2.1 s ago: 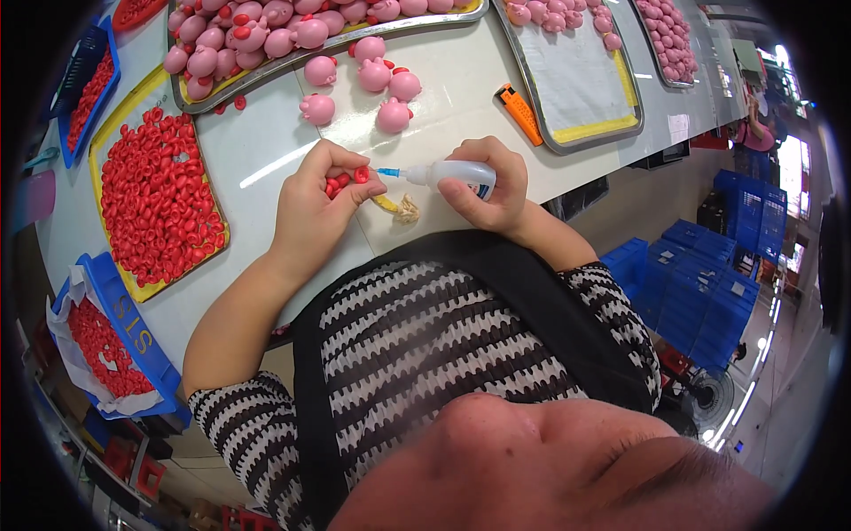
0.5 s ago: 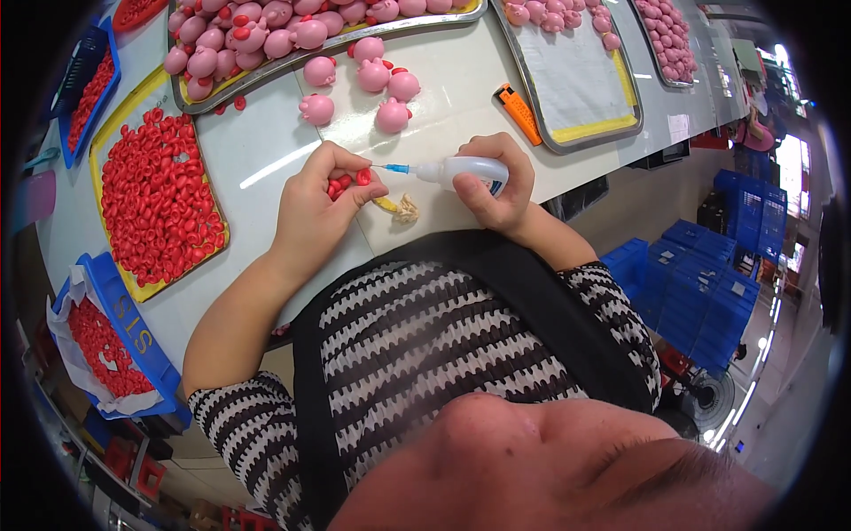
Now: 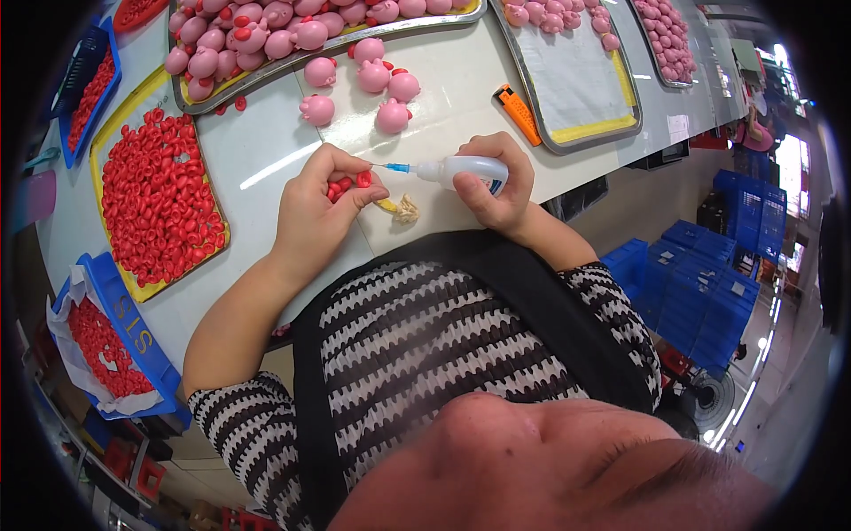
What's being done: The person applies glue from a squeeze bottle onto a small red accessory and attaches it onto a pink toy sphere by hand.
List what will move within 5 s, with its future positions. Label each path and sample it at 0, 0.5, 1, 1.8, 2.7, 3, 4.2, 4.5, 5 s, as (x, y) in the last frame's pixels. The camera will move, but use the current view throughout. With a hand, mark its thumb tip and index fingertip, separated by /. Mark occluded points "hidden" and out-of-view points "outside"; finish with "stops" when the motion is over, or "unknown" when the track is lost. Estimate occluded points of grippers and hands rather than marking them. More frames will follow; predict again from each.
glue squeeze bottle with blue tip: (463, 173) (462, 177) (456, 183) (452, 182) (451, 118) stops
pink toy sphere: hidden hidden hidden hidden hidden hidden (442, 207) (436, 196) (409, 200)
small red accessory: (363, 178) (360, 176) (362, 177) hidden (353, 162) (334, 159) (382, 190) (378, 188) (387, 198)
handful of small red accessories: (339, 187) (334, 185) (337, 185) hidden (334, 173) (321, 174) (357, 195) (351, 195) (359, 201)
right hand: (450, 178)/(461, 159) (447, 185)/(461, 164) (439, 193)/(454, 168) (436, 190)/(450, 171) (499, 82)/(510, 54) (495, 8)/(490, 7) (435, 215)/(427, 187) (416, 215)/(416, 184) (419, 215)/(405, 188)

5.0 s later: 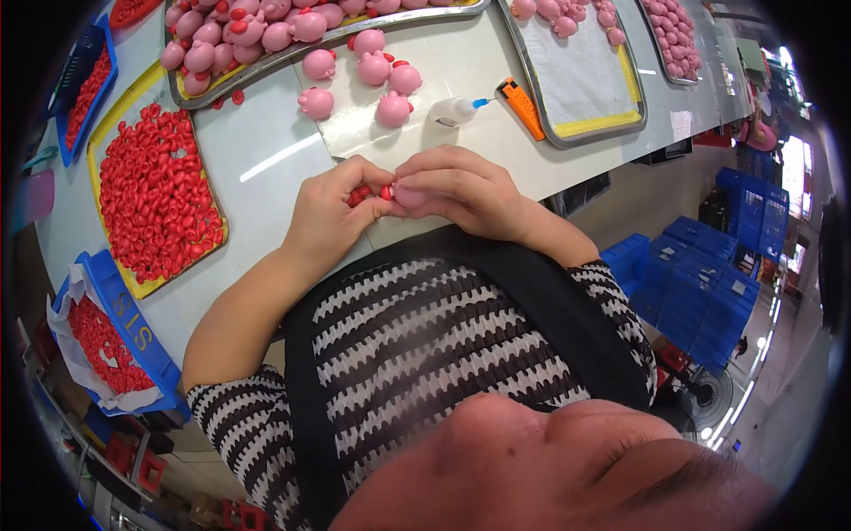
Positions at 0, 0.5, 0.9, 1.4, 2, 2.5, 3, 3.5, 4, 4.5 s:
glue squeeze bottle with blue tip: (453, 112) (453, 112) (453, 112) (453, 112) (453, 112) (452, 110) (445, 123) (450, 138) (433, 147) (438, 151)
pink toy sphere: (410, 196) (407, 210) (403, 209) (411, 184) (344, 76) stops
small red accessory: (387, 192) (389, 188) (391, 185) (393, 181) (334, 65) stops
handful of small red accessories: (359, 195) (358, 195) (357, 195) (355, 195) (336, 182) (354, 187) (340, 186) (330, 181) (329, 171) (328, 161)
left hand: (394, 202)/(388, 183) (390, 218)/(412, 169) (381, 215)/(408, 171) (391, 198)/(393, 168) (341, 139)/(360, 146) (359, 148)/(375, 150) (351, 139)/(369, 132) (343, 136)/(365, 134) (356, 145)/(376, 132) (361, 141)/(374, 121)
right hand: (419, 210)/(405, 183) (412, 208)/(402, 200) (409, 217)/(402, 205) (416, 201)/(411, 169) (437, 187)/(434, 160) (447, 132)/(466, 91) (440, 141)/(449, 112) (443, 148)/(450, 116) (427, 168)/(428, 131) (437, 170)/(440, 132)

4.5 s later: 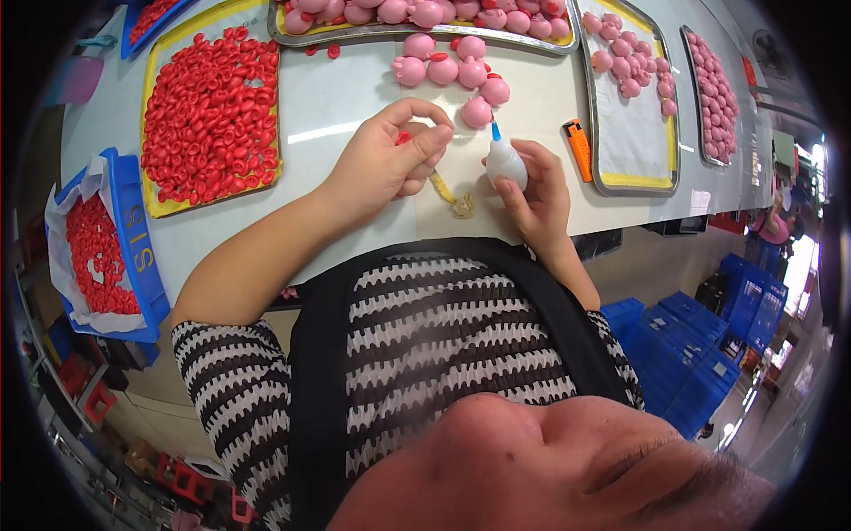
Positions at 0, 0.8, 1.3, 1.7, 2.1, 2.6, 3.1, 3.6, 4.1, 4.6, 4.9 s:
glue squeeze bottle with blue tip: (504, 163) (518, 185) (519, 186) (527, 188) (525, 186) (533, 137) stops
pink toy sphere: hidden hidden hidden hidden hidden hidden (639, 90) (484, 181) (465, 181) (463, 198) (461, 200)
small red accessory: (432, 139) (435, 140) (436, 144) (437, 148) (435, 148) (424, 145) (440, 163) (450, 175) (442, 181) (442, 202) (441, 204)
handful of small red accessories: (404, 139) (402, 154) (404, 155) (407, 159) (407, 157) (400, 154) (411, 167) (416, 178) hidden hidden hidden
left hand: (443, 130)/(456, 118) (444, 152)/(443, 129) (439, 155)/(444, 133) (443, 159)/(448, 136) (444, 160)/(446, 136) (436, 156)/(438, 135) (449, 174)/(450, 152) (453, 189)/(458, 166) (444, 185)/(444, 174) (439, 197)/(441, 193) (441, 199)/(441, 195)
right hand: (495, 181)/(507, 148) (500, 191)/(526, 170) (501, 193)/(523, 171) (514, 193)/(532, 172) (514, 190)/(529, 170) (538, 162)/(549, 118) (627, 89)/(636, 82) (486, 201)/(499, 173) (471, 199)/(479, 176) (467, 204)/(477, 191) (465, 208)/(474, 195)

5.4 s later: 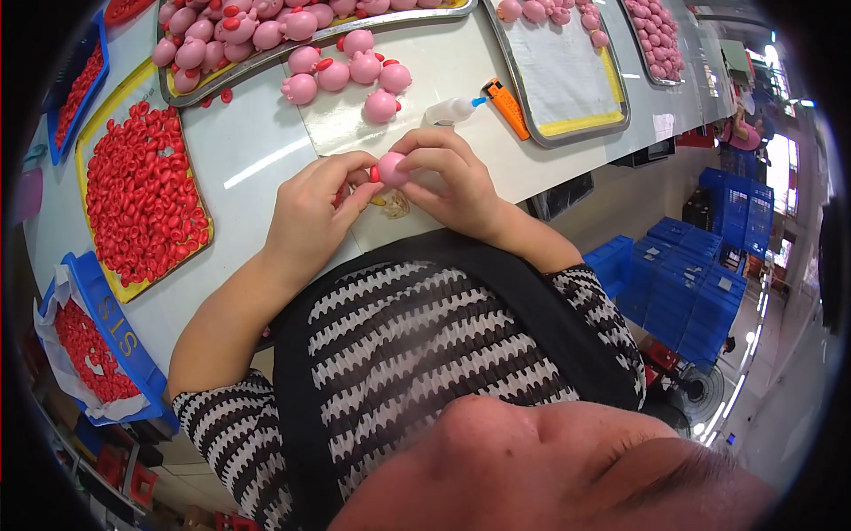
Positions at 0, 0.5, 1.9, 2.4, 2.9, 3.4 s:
pink toy sphere: (394, 169) (317, 111) stops
small red accessory: (375, 174) (302, 116) stops
left hand: (372, 186)/(372, 160) (334, 141)/(354, 145) (330, 150)/(333, 158) (383, 252)/(383, 241) (374, 239)/(374, 224) (339, 225)/(336, 209)
right hand: (399, 186)/(399, 161) (430, 172)/(441, 151) (443, 119)/(455, 103) (444, 120)/(455, 104) (439, 120)/(451, 105) (434, 117)/(447, 101)

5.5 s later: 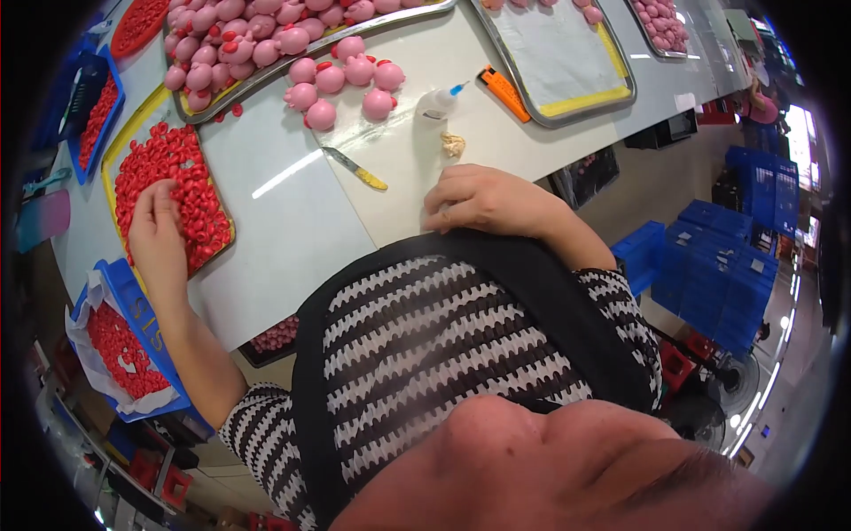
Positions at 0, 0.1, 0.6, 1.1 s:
handful of small red accessories: (174, 196) (210, 237) (352, 220) hidden
left hand: (169, 186)/(181, 183) (200, 188)/(217, 190) (347, 173)/(365, 201) (175, 185)/(148, 153)
right hand: (452, 228)/(435, 221) (445, 232)/(430, 225) (404, 212)/(386, 202) (418, 182)/(405, 174)

